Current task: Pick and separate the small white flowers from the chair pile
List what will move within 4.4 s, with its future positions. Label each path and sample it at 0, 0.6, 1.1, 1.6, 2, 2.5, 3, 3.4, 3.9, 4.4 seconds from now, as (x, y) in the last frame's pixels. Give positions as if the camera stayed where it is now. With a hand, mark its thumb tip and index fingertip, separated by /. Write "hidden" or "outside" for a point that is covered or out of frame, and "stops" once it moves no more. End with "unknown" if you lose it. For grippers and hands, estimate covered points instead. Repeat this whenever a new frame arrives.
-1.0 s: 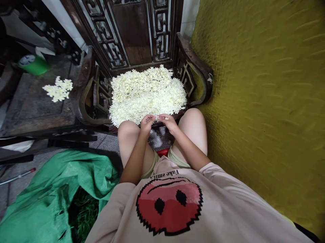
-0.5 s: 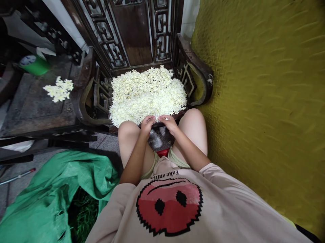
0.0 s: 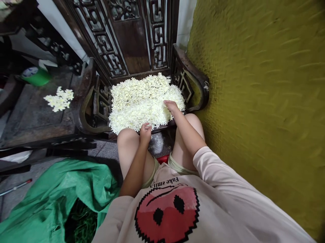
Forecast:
small white flower: hidden (163, 129) (157, 124) stops
left hand: (151, 125)/(149, 124) (164, 132)/(165, 127) (157, 125)/(157, 122) (158, 125)/(158, 122) (158, 125)/(157, 122) (158, 125)/(158, 122) (157, 124)/(156, 122) stops
right hand: (162, 101)/(163, 102) (162, 117)/(158, 127) (157, 121)/(160, 126) (157, 122)/(157, 125) stops

